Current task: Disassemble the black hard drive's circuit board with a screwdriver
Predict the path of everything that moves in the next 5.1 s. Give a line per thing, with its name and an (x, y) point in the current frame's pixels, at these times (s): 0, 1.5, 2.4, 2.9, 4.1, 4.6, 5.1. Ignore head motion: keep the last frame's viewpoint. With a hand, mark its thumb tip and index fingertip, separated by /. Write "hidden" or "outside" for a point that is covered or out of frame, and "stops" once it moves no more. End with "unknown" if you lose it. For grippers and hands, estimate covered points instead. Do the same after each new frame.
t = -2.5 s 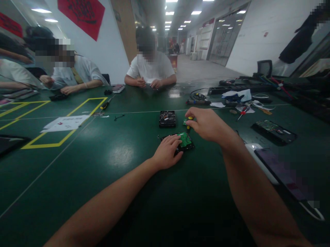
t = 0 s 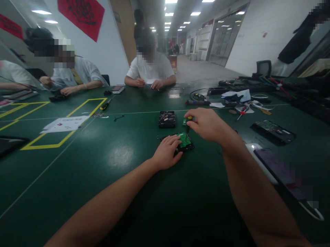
right hand: (189, 122)/(185, 120) (188, 119)/(186, 121) (184, 118)/(186, 118) (187, 115)/(185, 120) (187, 117)/(188, 120) (188, 114)/(184, 119) (184, 121)/(188, 123)

